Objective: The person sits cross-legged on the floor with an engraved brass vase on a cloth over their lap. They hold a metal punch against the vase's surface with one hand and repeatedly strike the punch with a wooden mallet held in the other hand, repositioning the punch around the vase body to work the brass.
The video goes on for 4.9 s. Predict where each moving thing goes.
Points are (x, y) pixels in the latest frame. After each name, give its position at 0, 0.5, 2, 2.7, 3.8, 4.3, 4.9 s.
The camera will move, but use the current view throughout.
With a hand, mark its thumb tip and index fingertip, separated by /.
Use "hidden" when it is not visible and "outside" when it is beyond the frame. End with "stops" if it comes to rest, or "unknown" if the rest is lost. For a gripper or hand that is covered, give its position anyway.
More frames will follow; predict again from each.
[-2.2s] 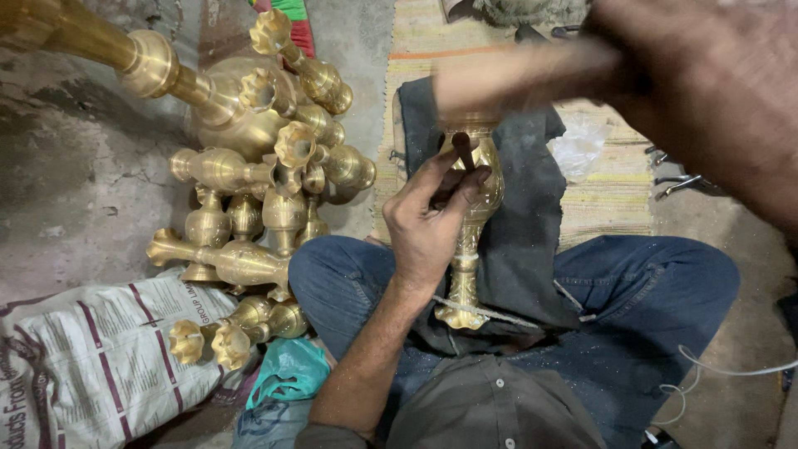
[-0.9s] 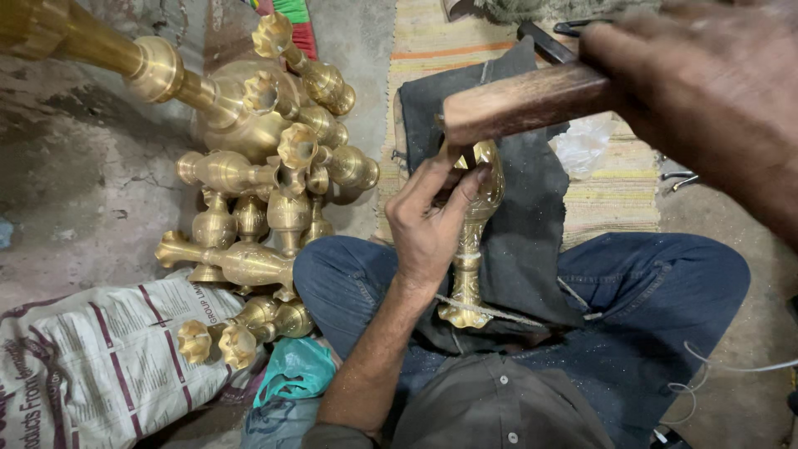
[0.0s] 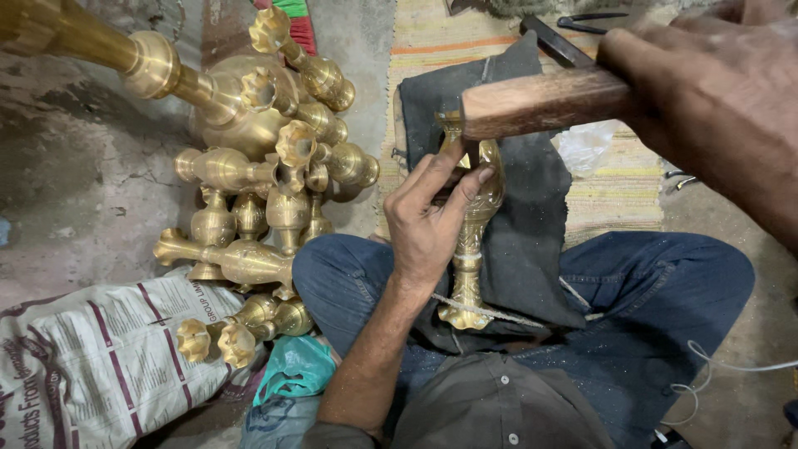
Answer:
wooden mallet stick: (551, 100) (564, 74) (529, 88) (533, 89) (537, 92) (531, 43) (528, 83)
right hand: (616, 105)/(619, 66) (603, 110)/(623, 80) (596, 77)/(595, 42) (594, 89)/(592, 40) (570, 93)/(585, 65) (590, 63)/(595, 18) (595, 74)/(589, 34)

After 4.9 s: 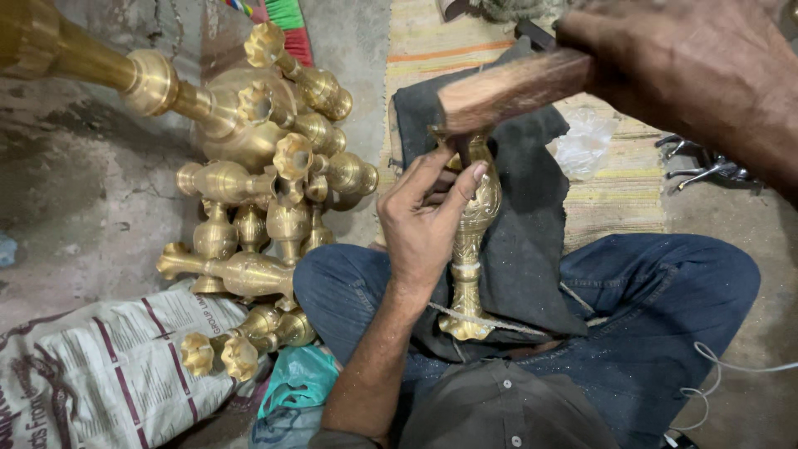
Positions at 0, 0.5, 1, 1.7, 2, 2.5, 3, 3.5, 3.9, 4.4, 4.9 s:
wooden mallet stick: (521, 90) (514, 94) (522, 73) (534, 53) (553, 31) (601, 39) (590, 12) (590, 18) (525, 46) (580, 17) (541, 3)
right hand: (588, 79)/(581, 40) (574, 89)/(573, 52) (571, 84)/(591, 57) (572, 87)/(593, 54) (579, 83)/(589, 28) (559, 57)/(564, 49) (562, 73)/(572, 47) (564, 81)/(593, 57) (570, 83)/(589, 41) (572, 81)/(577, 53) (575, 46)/(592, 13)

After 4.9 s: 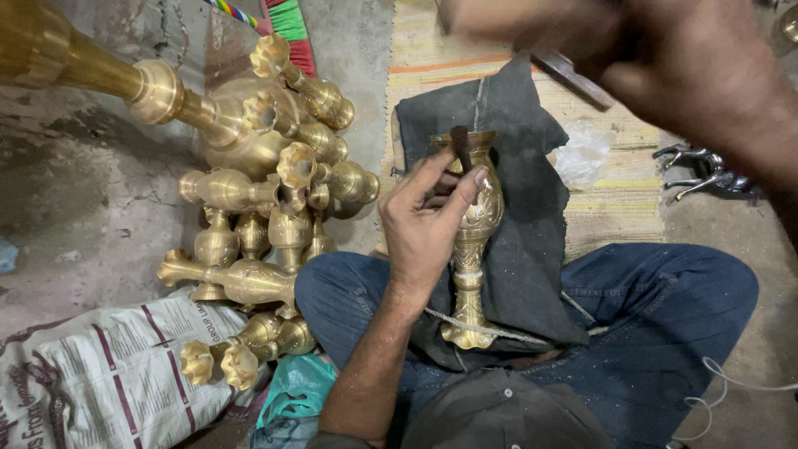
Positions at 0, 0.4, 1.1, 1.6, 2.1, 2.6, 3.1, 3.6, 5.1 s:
wooden mallet stick: (542, 21) (604, 21) (533, 41) (543, 33) (561, 34) (516, 97) (607, 28) (523, 98) (513, 80)
dark metal punch: (464, 151) (465, 150) (467, 150) (455, 145) (463, 149) (463, 152) (460, 150) (465, 153) (429, 160)
left hand: (478, 176)/(461, 147) (480, 178)/(465, 150) (481, 174)/(468, 148) (474, 171)/(463, 147) (478, 173)/(461, 153) (477, 173)/(464, 152) (476, 174)/(462, 154) (477, 172)/(465, 152) (442, 174)/(431, 139)
right hand: (575, 63)/(592, 32) (578, 67)/(584, 60) (566, 88)/(585, 56) (577, 78)/(588, 44) (559, 91)/(581, 56) (579, 99)/(570, 58) (572, 71)/(572, 40) (577, 94)/(580, 72) (483, 141)/(493, 92)

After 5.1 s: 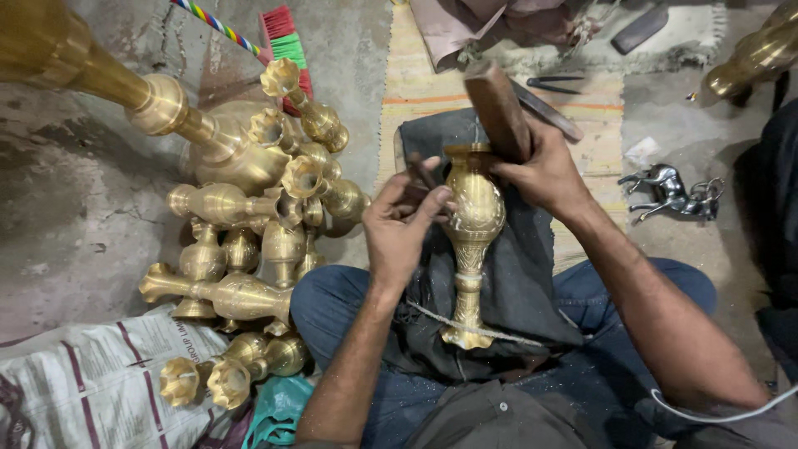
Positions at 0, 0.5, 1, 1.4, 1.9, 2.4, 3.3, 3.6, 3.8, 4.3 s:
wooden mallet stick: (501, 115) (493, 123) (490, 134) (467, 136) (487, 105) (577, 70) (548, 93) (531, 137) (530, 137) (536, 110)
dark metal punch: (429, 180) (411, 172) (433, 190) (469, 183) (462, 178) (464, 179) (468, 179) (469, 183) (469, 183) (463, 175)
left hand: (441, 192)/(431, 161) (427, 184)/(417, 159) (448, 205)/(439, 178) (480, 205)/(468, 172) (473, 200)/(464, 166) (475, 203)/(458, 174) (476, 203)/(465, 171) stops
right hand: (475, 166)/(484, 124) (471, 168)/(481, 128) (473, 168)/(496, 151) (473, 172)/(491, 141) (506, 149)/(515, 106) (541, 122)/(558, 100) (566, 140)/(578, 105) (569, 145)/(584, 120) (566, 142)/(584, 108) (559, 139)/(561, 96)

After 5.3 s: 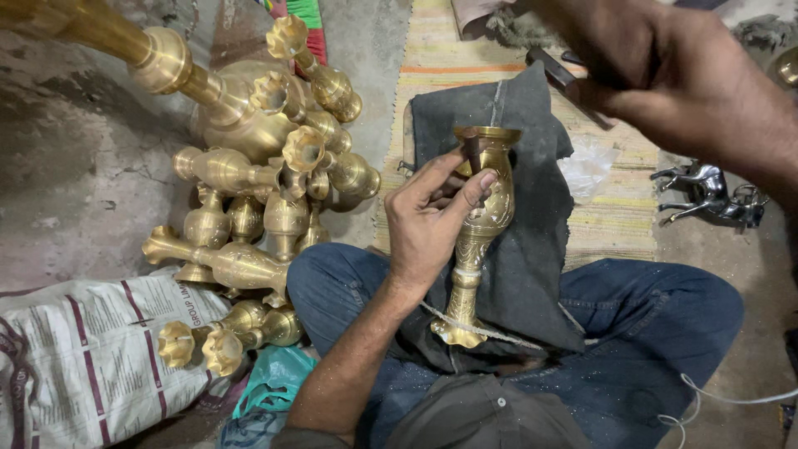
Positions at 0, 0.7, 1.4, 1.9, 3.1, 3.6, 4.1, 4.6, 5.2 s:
wooden mallet stick: (605, 35) (614, 39) (570, 79) (554, 52) (594, 34) (548, 98) (638, 58) (604, 34) (547, 70)
right hand: (594, 93)/(623, 82) (597, 107)/(597, 59) (595, 115)/(608, 81) (600, 76)/(598, 28) (589, 102)/(614, 74) (604, 105)/(601, 61) (603, 62)/(602, 58) (583, 95)/(581, 56) (585, 97)/(592, 60)

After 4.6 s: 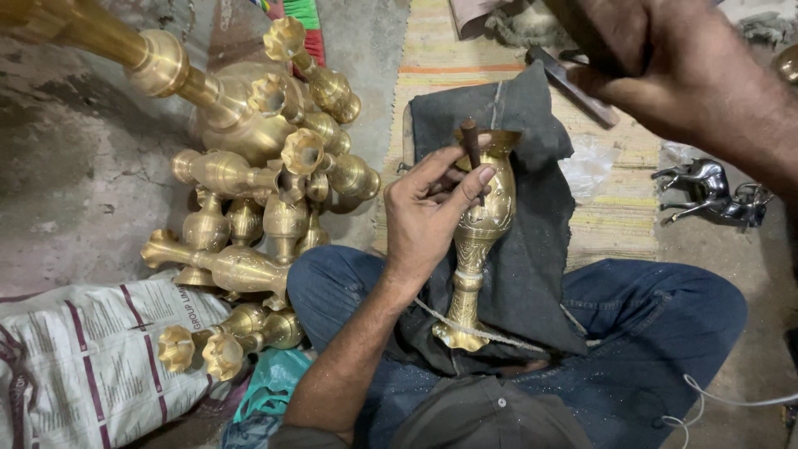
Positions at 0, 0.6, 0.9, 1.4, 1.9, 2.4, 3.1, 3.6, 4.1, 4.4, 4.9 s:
wooden mallet stick: (603, 32) (547, 69) (578, 24) (538, 88) (561, 44) (534, 76) (533, 74) (518, 84) (586, 113) (725, 66) (664, 69)
dark metal punch: (473, 147) (475, 145) (468, 145) (472, 145) (471, 145) (468, 144) (443, 154) (470, 153) (505, 158) stops
left hand: (485, 176)/(479, 146) (483, 176)/(479, 145) (483, 173)/(474, 146) (482, 170)/(474, 139) (482, 174)/(476, 144) (479, 169)/(470, 143) (454, 158)/(453, 134) (478, 177)/(475, 148) (498, 191)/(503, 149) (502, 191)/(512, 146) (501, 191)/(512, 143)
right hand: (583, 94)/(581, 55) (586, 96)/(592, 59) (601, 70)/(608, 27) (589, 99)/(599, 68) (607, 95)/(602, 51) (592, 88)/(602, 62) (525, 145)/(541, 116) (513, 148)/(528, 100) (605, 153)/(621, 101) (627, 120)/(648, 107) (630, 138)/(651, 113)

